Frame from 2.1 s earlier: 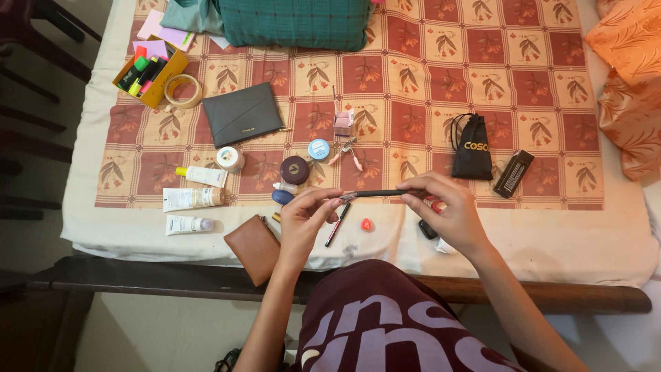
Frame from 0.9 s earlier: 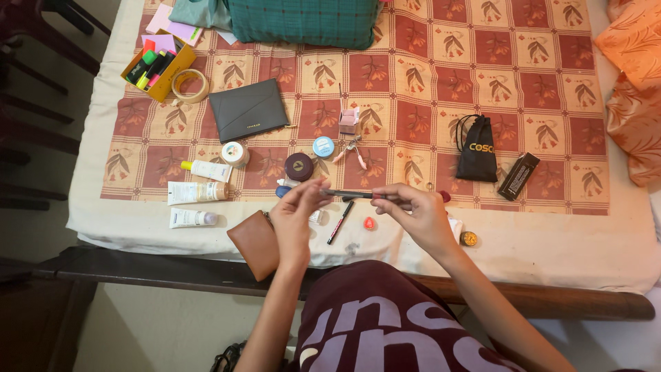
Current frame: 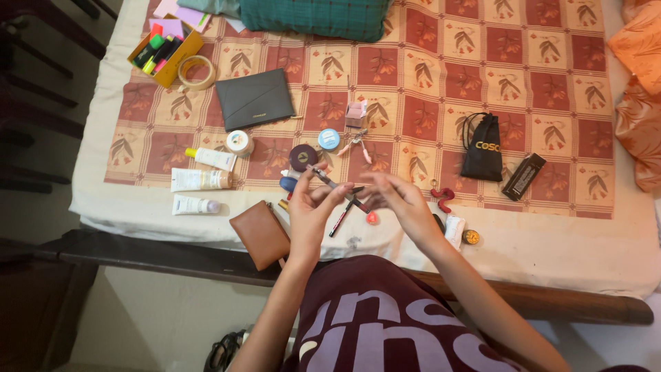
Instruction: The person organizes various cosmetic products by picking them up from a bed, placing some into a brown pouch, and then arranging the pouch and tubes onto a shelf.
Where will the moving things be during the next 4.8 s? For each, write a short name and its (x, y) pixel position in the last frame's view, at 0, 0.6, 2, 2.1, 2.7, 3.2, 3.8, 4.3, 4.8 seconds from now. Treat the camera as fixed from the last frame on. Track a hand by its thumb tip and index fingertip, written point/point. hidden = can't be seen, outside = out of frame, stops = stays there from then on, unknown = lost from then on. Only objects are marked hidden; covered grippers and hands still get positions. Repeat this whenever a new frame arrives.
black makeup pencil: (339, 189) (327, 223) hidden hidden hidden hidden hidden hidden hidden
brown leather pouch: (260, 235) (260, 235) (303, 225) (304, 225) (318, 221) (324, 224) (301, 222) (298, 213) (274, 214)
left hand: (344, 188)/(327, 162) (305, 214)/(284, 198) (295, 231)/(288, 192) (296, 230)/(289, 191) (307, 229)/(301, 189) (302, 215)/(318, 205) (290, 211)/(296, 201) (289, 202)/(291, 192) (261, 205)/(264, 196)
right hand: (383, 179)/(362, 175) (314, 206)/(310, 194) (309, 212)/(306, 200) (310, 213)/(304, 198) (322, 197)/(322, 176) (330, 187)/(324, 180) (327, 183)/(323, 180) (328, 178)/(327, 175) (324, 228)/(322, 224)

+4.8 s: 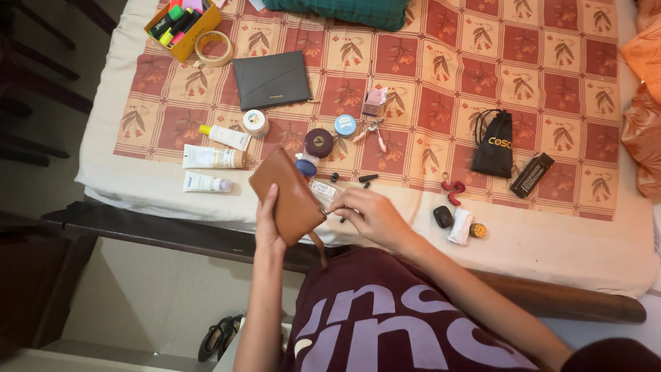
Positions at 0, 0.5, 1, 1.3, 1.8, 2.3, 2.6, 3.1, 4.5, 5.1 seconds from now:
brown leather pouch: (288, 196) (276, 190) (295, 203) (258, 237) outside outside outside hidden outside outside
left hand: (273, 188)/(275, 180) (253, 191)/(264, 180) (255, 221)/(266, 206) (204, 297)/(209, 281) outside outside outside outside outside outside
right hand: (339, 212)/(337, 209) (335, 219)/(333, 200) (312, 215)/(310, 204) (273, 246)/(268, 222) outside unknown

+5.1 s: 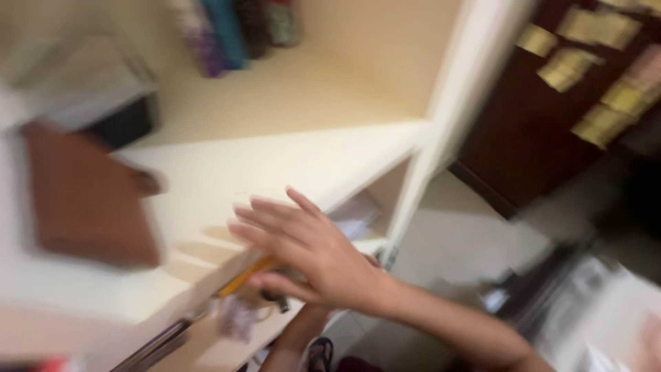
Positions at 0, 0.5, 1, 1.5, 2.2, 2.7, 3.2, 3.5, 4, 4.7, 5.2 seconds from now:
brown leather pouch: (88, 198) (88, 198) (88, 198) (88, 198) (88, 198) (88, 198) (88, 198) (88, 198) outside outside outside
dark grey zip pouch: outside outside outside outside outside outside (262, 310) outside hidden hidden hidden
left hand: (347, 272)/(368, 259) (557, 346)/(578, 370) outside outside outside/(606, 370) (613, 307)/(616, 264) outside outside unknown
right hand: (257, 289)/(244, 227) outside/(570, 361) outside outside outside outside/(656, 315) (395, 212)/(387, 151) outside outside outside outside

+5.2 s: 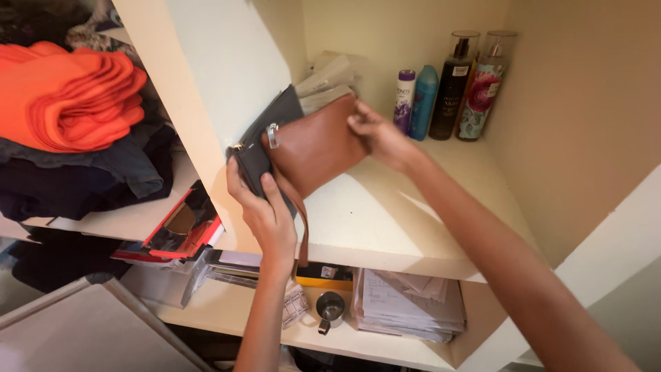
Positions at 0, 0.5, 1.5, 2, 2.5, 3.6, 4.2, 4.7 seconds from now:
brown leather pouch: (317, 145) (292, 192) (302, 182) stops
dark grey zip pouch: (263, 145) (253, 176) (264, 168) (265, 178) stops
red-framed mirror: (186, 222) (186, 222) (186, 222) (186, 222) (186, 222) (365, 151) (386, 11) (376, 46)
left hand: (266, 176)/(231, 157) (263, 242)/(237, 225) (268, 228)/(248, 203) (258, 247)/(244, 230) (133, 291)/(153, 299) (304, 265)/(306, 241) (323, 266)/(335, 260) (325, 274)/(332, 276)
right hand: (353, 123)/(356, 103) (281, 186)/(315, 160) (299, 227)/(301, 162) (303, 227)/(310, 168) (282, 275)/(270, 233) (402, 106)/(399, 87) outside (386, 11)/(382, 4)

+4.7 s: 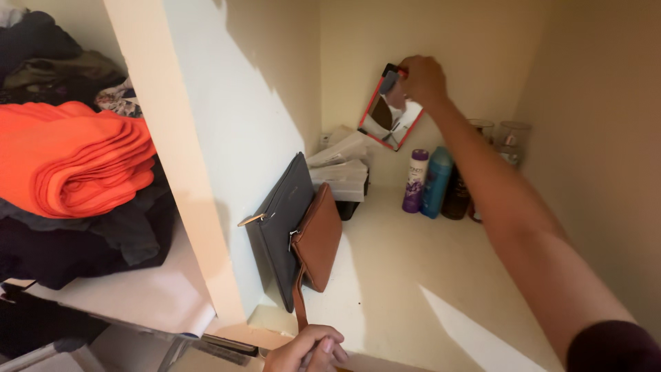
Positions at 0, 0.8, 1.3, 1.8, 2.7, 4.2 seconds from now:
red-framed mirror: (393, 107) (417, 109) (423, 118) (407, 130) (348, 145) (351, 136)
left hand: (332, 332)/(339, 334) (355, 206)/(352, 203) (356, 210)/(358, 211) (357, 211)/(360, 212) (350, 211)/(352, 213) (371, 238)/(352, 212)
right hand: (404, 78)/(401, 72) (424, 79)/(422, 73) (424, 90)/(422, 84) (408, 105)/(405, 97) (347, 132)/(344, 125) (379, 155)/(359, 163)

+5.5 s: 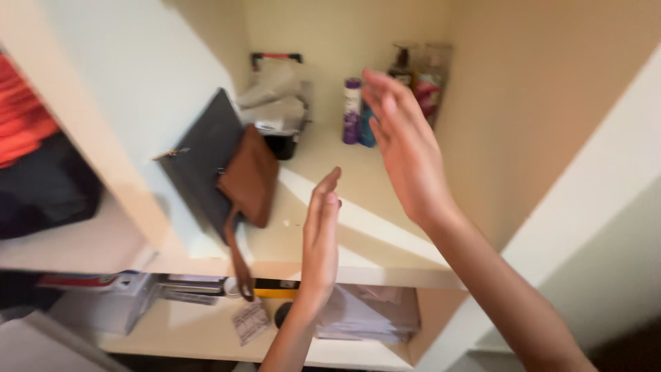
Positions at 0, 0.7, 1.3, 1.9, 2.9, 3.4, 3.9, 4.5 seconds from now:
left hand: (329, 195)/(336, 171) outside outside unknown
right hand: (395, 106)/(375, 82) outside unknown

